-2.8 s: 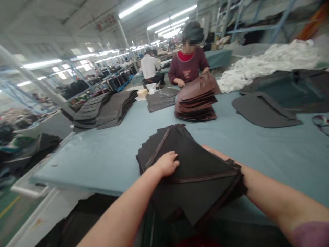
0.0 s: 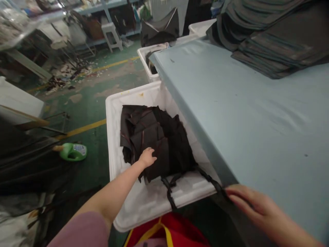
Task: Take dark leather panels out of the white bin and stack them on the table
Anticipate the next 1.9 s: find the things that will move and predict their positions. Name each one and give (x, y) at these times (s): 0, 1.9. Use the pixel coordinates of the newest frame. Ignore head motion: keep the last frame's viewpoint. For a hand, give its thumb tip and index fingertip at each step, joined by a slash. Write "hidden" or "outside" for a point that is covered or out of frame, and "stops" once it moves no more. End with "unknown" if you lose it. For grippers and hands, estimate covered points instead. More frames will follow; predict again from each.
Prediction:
stack of dark leather panels: (157, 159) (158, 168)
left hand: (158, 156)/(156, 151) (151, 160)/(152, 163)

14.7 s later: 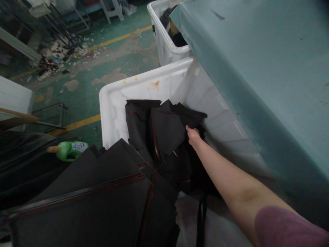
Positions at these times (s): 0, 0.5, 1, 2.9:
stack of dark leather panels: hidden hidden (96, 242) (138, 246)
small bunch of dark leather panels: (170, 134) (168, 132) (204, 81) (135, 222)
right hand: (187, 123)/(186, 124) (187, 125)/(188, 126) (140, 88)/(173, 105) unknown

